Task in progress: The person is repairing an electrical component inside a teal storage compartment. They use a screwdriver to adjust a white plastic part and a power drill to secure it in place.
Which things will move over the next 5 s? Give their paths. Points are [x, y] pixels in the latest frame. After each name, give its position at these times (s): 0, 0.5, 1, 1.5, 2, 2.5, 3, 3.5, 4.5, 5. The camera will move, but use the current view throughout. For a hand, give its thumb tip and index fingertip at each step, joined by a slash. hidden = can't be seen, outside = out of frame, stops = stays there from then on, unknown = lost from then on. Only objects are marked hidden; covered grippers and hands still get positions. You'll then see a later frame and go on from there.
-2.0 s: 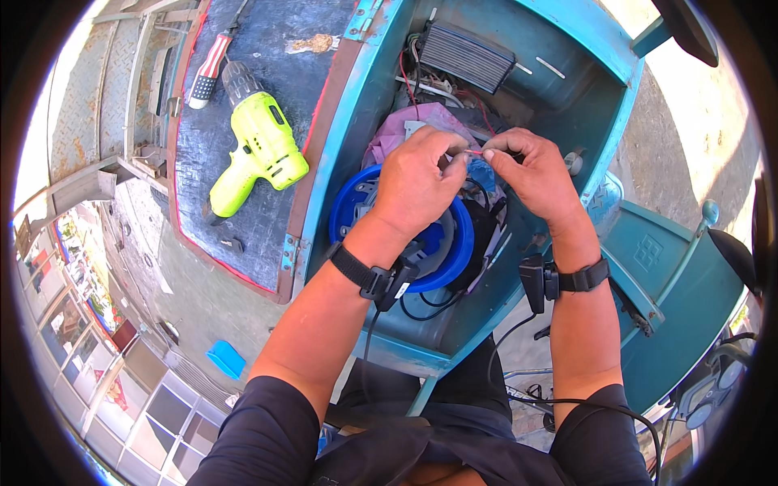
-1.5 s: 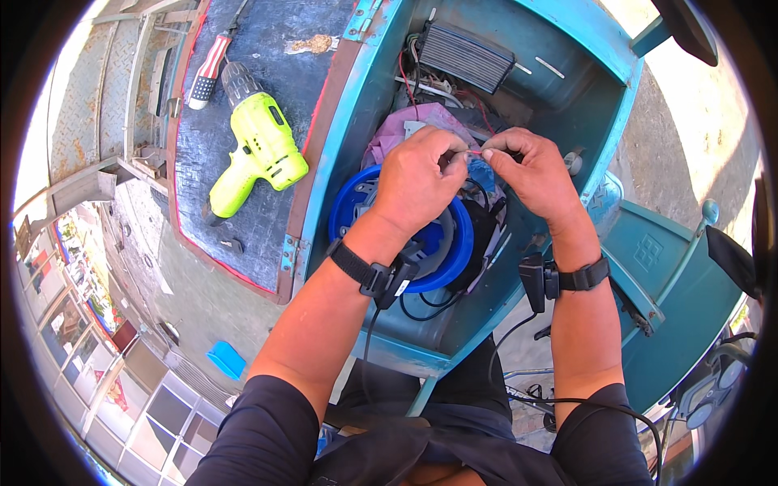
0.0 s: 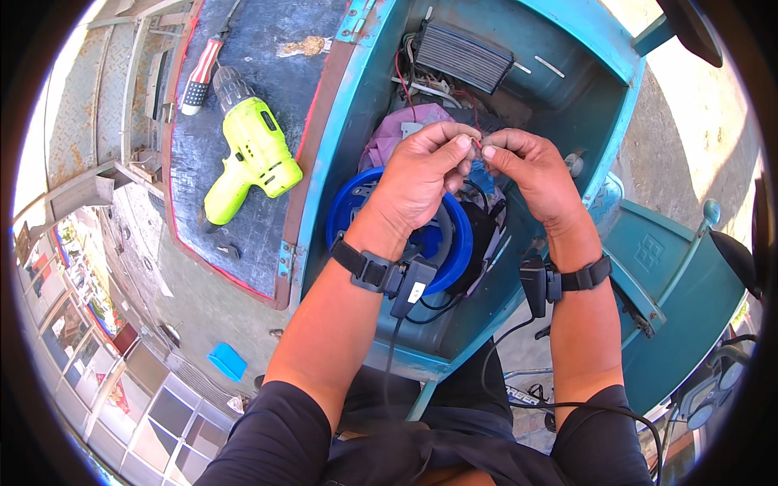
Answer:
white circuit breaker: [411, 129] [411, 129] [411, 129] [411, 129] [422, 137] [427, 144] [438, 114] [447, 111] [441, 105] [427, 108]
red wire: [478, 146] [481, 144] [476, 139] [479, 140] [489, 125] [492, 122] [465, 132] [458, 139] [509, 118] [482, 108]
left hand: [464, 138]/[474, 137] [474, 135]/[479, 136] [462, 128]/[475, 126] [462, 127]/[468, 129] [418, 148]/[403, 122] [424, 140]/[405, 122] [415, 98]/[431, 99] [422, 100]/[434, 99] [415, 97]/[434, 102] [410, 104]/[431, 109]
right hand: [487, 151]/[477, 149] [487, 152]/[479, 152] [482, 148]/[475, 147] [484, 149]/[479, 152] [494, 136]/[488, 138] [496, 135]/[488, 136] [476, 144]/[477, 142] [468, 147]/[468, 146] [488, 127]/[486, 116] [441, 116]/[443, 88]

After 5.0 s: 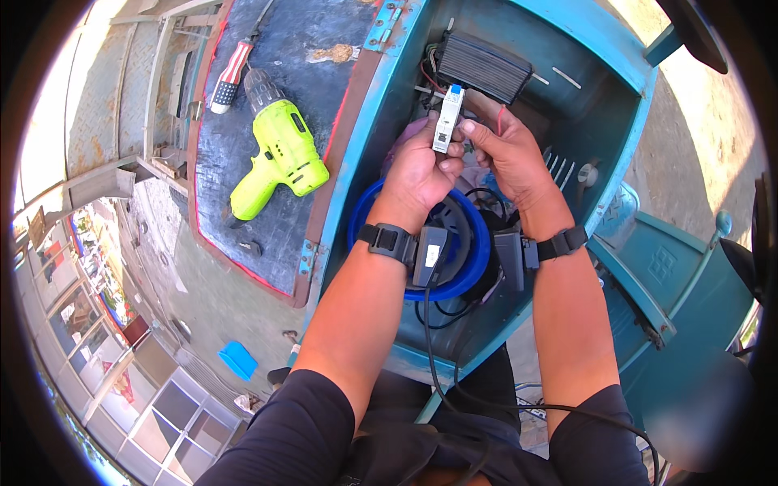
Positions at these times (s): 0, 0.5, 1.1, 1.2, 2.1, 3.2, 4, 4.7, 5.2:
stars-and-stripes screwdriver: [236, 66] [236, 66] [236, 66] [236, 66] [236, 66] [336, 149] [370, 133] [381, 105] [407, 66]
white circuit breaker: [447, 118] [449, 120] [463, 115] [459, 126] [446, 120] [450, 128] [449, 127] stops
left hand: [431, 113]/[451, 119] [439, 123]/[452, 116] [275, 245]/[279, 245] [253, 239]/[254, 241] [231, 115]/[211, 95] [292, 146]/[300, 126] [342, 122]/[346, 100] [369, 87]/[354, 51] [399, 15]/outside
right hand: [461, 126]/[463, 99] [442, 154]/[457, 107] [460, 160]/[476, 113] [461, 159]/[476, 113] [451, 153]/[466, 107] [454, 165]/[462, 103] [453, 164]/[460, 102] [452, 159]/[461, 104] [452, 150]/[459, 110]

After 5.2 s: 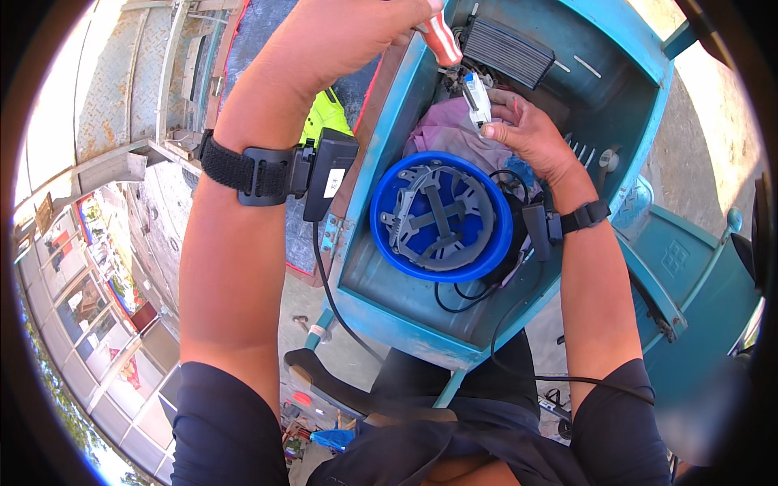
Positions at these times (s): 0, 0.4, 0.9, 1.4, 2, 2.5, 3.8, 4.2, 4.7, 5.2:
stars-and-stripes screwdriver: [442, 41] [444, 29] [403, 15] [472, 163] [480, 144] [494, 138] [497, 140] [490, 143] [499, 148] [468, 135]
white circuit breaker: [477, 101] [481, 99] [477, 95] [492, 87] [482, 80] [482, 72] [483, 73] [485, 76] [491, 78] [499, 82]
red wire: hidden hidden hidden [523, 98] [510, 89] [507, 107] [502, 100] [502, 106] hidden hidden
left hand: outside outside outside [476, 99]/[479, 106] [471, 92]/[471, 82] [478, 85]/[472, 68] [484, 86]/[477, 67] [478, 89]/[474, 74] [480, 90]/[494, 86] [464, 92]/[450, 98]
right hand: [480, 129]/[483, 92] [484, 122]/[481, 94] [489, 113]/[482, 89] [499, 103]/[485, 90] [512, 98]/[503, 94] [515, 110]/[505, 117] [504, 100]/[501, 113] [513, 107]/[507, 108] [478, 102]/[490, 85] [500, 100]/[505, 90]

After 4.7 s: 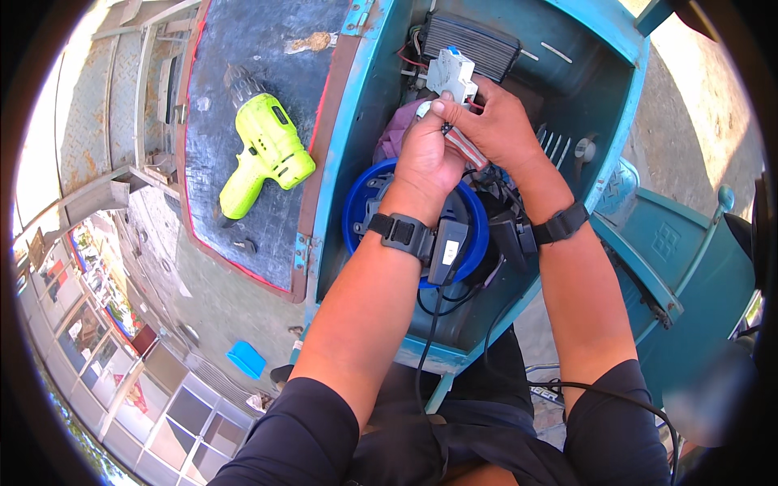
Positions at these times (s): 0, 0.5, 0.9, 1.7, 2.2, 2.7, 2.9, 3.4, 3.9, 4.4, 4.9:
stars-and-stripes screwdriver: [466, 148] [414, 145] [373, 52] [399, 42] [413, 43] [415, 44] [428, 39] [416, 43] [411, 45] [411, 53] [420, 58]
white circuit breaker: [451, 75] [461, 79] [461, 88] [459, 91] [454, 94] [455, 98] [450, 99] [451, 100] [451, 100] [448, 100] [444, 102]
left hand: [440, 90]/[456, 84] [409, 98]/[397, 106] outside outside [399, 1]/outside [411, 18]/outside [424, 13]/outside [403, 29]/outside [405, 34]/[395, 1] [413, 49]/[393, 19] [415, 61]/[413, 19]
right hand: [437, 103]/[452, 83] [462, 98]/[468, 87] [465, 102]/[473, 92] [464, 103]/[470, 95] [463, 109]/[469, 102] [461, 113]/[465, 98] [459, 117]/[462, 94] [456, 118]/[460, 95] [455, 114]/[459, 104] [453, 116]/[457, 100] [451, 122]/[453, 101]

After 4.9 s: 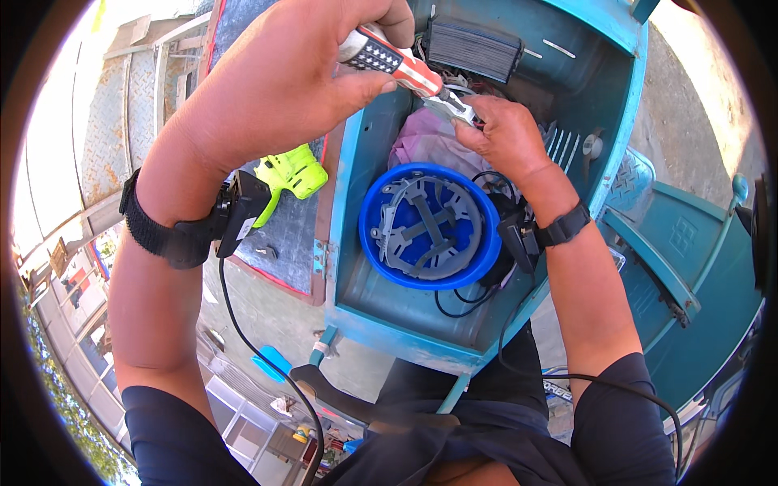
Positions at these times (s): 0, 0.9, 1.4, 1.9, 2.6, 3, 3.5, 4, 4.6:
stars-and-stripes screwdriver: [410, 72] [386, 125] [385, 136] [383, 134] [405, 145] [416, 155] [411, 162] [402, 165] [423, 153]
white circuit breaker: [451, 107] [444, 115] [437, 117] [441, 108] [449, 110] [450, 112] [449, 107] [446, 106] [454, 100]
left hand: [404, 76]/[400, 35] [362, 151]/[379, 112] [372, 132]/[370, 136] [368, 135]/[370, 131] [399, 157]/[399, 149] [394, 184]/[413, 136] [410, 185]/[413, 151] [395, 167]/[407, 155] [392, 190]/[412, 139]
right hand: [459, 126]/[460, 105] [458, 132]/[448, 105] [458, 134]/[446, 107] [462, 126]/[448, 96] [450, 89]/[446, 119] [450, 82]/[444, 112] [451, 80]/[446, 101] [449, 78]/[447, 100] [456, 73]/[453, 94]

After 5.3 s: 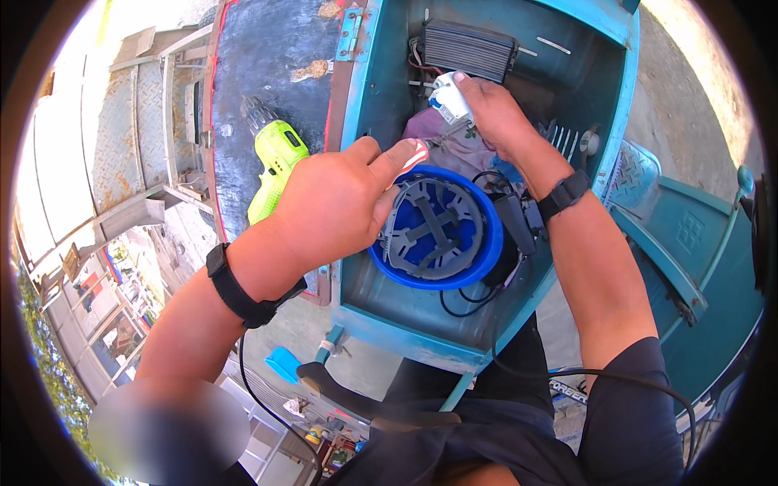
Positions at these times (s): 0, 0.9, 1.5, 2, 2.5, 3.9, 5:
stars-and-stripes screwdriver: [413, 156] [406, 172] [413, 164] [400, 173] [218, 127] [250, 132] [252, 130]
white circuit breaker: [451, 100] [453, 104] [456, 98] [470, 101] [478, 100] [465, 117] [475, 111]
left hand: [398, 193]/[410, 139] [399, 161]/[419, 158] [408, 187]/[417, 151] [398, 196]/[406, 162] [225, 139]/[219, 123] [260, 144]/[244, 136] [263, 139]/[243, 132]
right hand: [455, 75]/[454, 98] [455, 76]/[454, 92] [460, 72]/[459, 90] [475, 74]/[466, 94] [481, 71]/[480, 106] [474, 114]/[454, 108] [492, 113]/[460, 99]

